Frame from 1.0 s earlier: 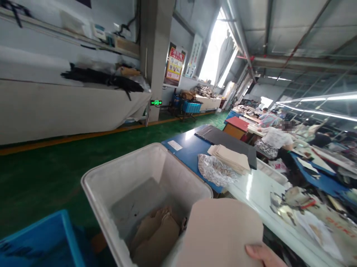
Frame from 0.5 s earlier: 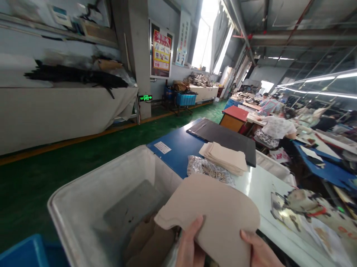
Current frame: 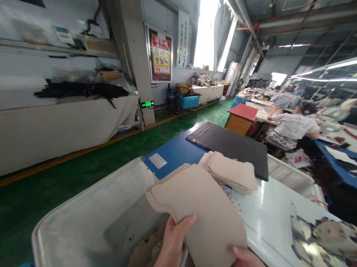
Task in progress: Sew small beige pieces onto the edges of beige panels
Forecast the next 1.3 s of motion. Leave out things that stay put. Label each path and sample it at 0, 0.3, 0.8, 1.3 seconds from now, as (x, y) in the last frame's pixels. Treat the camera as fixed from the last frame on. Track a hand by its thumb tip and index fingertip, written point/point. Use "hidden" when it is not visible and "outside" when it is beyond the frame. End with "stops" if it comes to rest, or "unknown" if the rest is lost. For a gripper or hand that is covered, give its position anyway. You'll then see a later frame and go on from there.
stack of beige panels: (201, 211) (218, 214) (232, 170) (229, 164)
left hand: (194, 217)/(190, 210) (214, 229)/(212, 213) (235, 165)/(236, 165) (239, 158)/(234, 158)
right hand: (241, 246)/(225, 234) (258, 224)/(241, 217) (255, 180)/(246, 179) (241, 170)/(239, 173)

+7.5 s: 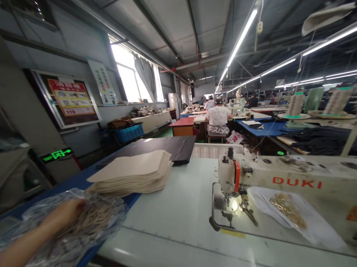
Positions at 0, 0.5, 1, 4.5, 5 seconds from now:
single beige panel: (133, 163) (133, 163) (133, 163) (129, 180) (171, 215)
small beige strip: hidden hidden (128, 242) (206, 232) (208, 226)
left hand: (82, 204)/(84, 213) (81, 194)/(79, 198) (122, 240)/(122, 227) (128, 190)/(143, 178) (163, 226)/(171, 218)

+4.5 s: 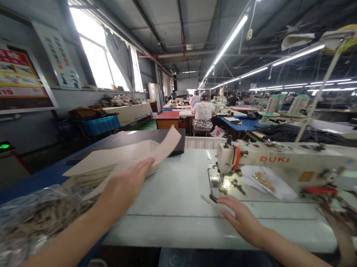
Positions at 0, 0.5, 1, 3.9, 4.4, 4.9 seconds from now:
single beige panel: (139, 165) (181, 194) (182, 201) (205, 192) (183, 200) (183, 200)
small beige strip: (211, 203) (211, 200) hidden (214, 190) stops
left hand: (142, 173)/(153, 163) (177, 203)/(180, 197) (180, 210)/(182, 202) (214, 190)/(211, 193) stops
right hand: (222, 211)/(216, 204) (219, 216)/(213, 207) (218, 204)/(214, 204) (238, 195)/(233, 191) (253, 166)/(253, 164) (256, 168)/(257, 167)

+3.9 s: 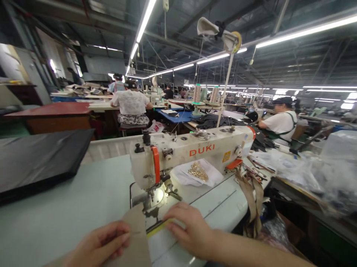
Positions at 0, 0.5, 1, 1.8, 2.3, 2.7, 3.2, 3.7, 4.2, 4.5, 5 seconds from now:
single beige panel: (114, 248) outside stops
small beige strip: (134, 233) (135, 230) (135, 231) (135, 233) (133, 230) (130, 228) (130, 224) (131, 228) (125, 233) (128, 238) (127, 240)
small gold metal ring: hidden hidden hidden (167, 204) (141, 224) (137, 219) (134, 222) (133, 226) (130, 229) (128, 234) (128, 237)
left hand: (131, 236)/(129, 240) (133, 234)/(132, 238) (133, 234)/(131, 241) (131, 238)/(131, 241) (128, 236)/(128, 237) (125, 235)/(126, 239) (125, 230)/(126, 238) (130, 230)/(129, 234) (129, 226)/(132, 227) (134, 235)/(130, 236) (121, 247)/(124, 243)
right hand: (169, 223)/(162, 220) (188, 164)/(188, 161) (191, 165)/(192, 163) (169, 207)/(169, 202) (142, 221)/(144, 220) (137, 224)/(140, 214) (136, 225)/(134, 224) (140, 227)/(130, 229) (130, 234)/(137, 228) (129, 236)/(135, 231) (134, 243)/(131, 244)

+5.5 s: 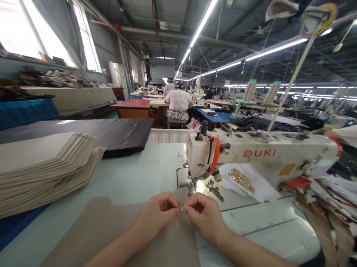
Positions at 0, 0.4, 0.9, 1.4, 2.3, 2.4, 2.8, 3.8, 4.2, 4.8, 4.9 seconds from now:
single beige panel: (123, 236) (123, 236) (123, 236) (123, 236) (123, 250) (123, 253) (124, 254) (125, 245) (125, 244) (129, 241) (129, 240)
small beige strip: (181, 209) (182, 208) (182, 209) (184, 210) (186, 200) (188, 200) (190, 201) (190, 205) stops
left hand: (181, 212)/(176, 212) (181, 210)/(176, 208) (179, 209)/(177, 211) (180, 212)/(179, 213) (184, 208)/(187, 204) (186, 204)/(187, 210) (184, 204)/(187, 212) (187, 204)/(188, 211) (187, 205)/(188, 212) (190, 203)/(190, 210) (190, 203)/(190, 211)
right hand: (187, 209)/(187, 212) (185, 209)/(187, 211) (187, 210)/(186, 214) (191, 211)/(189, 217) (190, 205)/(190, 207) (191, 205)/(191, 207) (190, 204)/(191, 209) (192, 224)/(193, 223) (193, 226)/(193, 228) stops

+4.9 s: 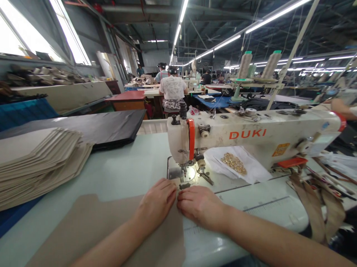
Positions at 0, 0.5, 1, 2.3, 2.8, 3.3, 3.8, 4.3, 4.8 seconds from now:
single beige panel: (114, 228) (114, 227) (112, 231) (129, 206) (133, 200) (134, 199) (130, 205) (130, 204) (131, 197)
small beige strip: (177, 191) (178, 191) (179, 190) (184, 177) (185, 174) (185, 173) (185, 174) (184, 177) (184, 174)
left hand: (177, 190)/(177, 197) (177, 189)/(179, 196) (178, 190)/(178, 197) (182, 178)/(187, 180) (184, 174)/(187, 177) (185, 173)/(187, 176) (182, 175)/(186, 176) (179, 180)/(186, 181) (181, 178)/(186, 181)
right hand: (178, 210)/(180, 211) (178, 210)/(181, 212) (179, 206)/(179, 207) (186, 192)/(187, 192) (188, 187)/(187, 187) (188, 186)/(188, 186) (187, 187)/(187, 186) (187, 193)/(187, 192) (185, 191)/(186, 190)

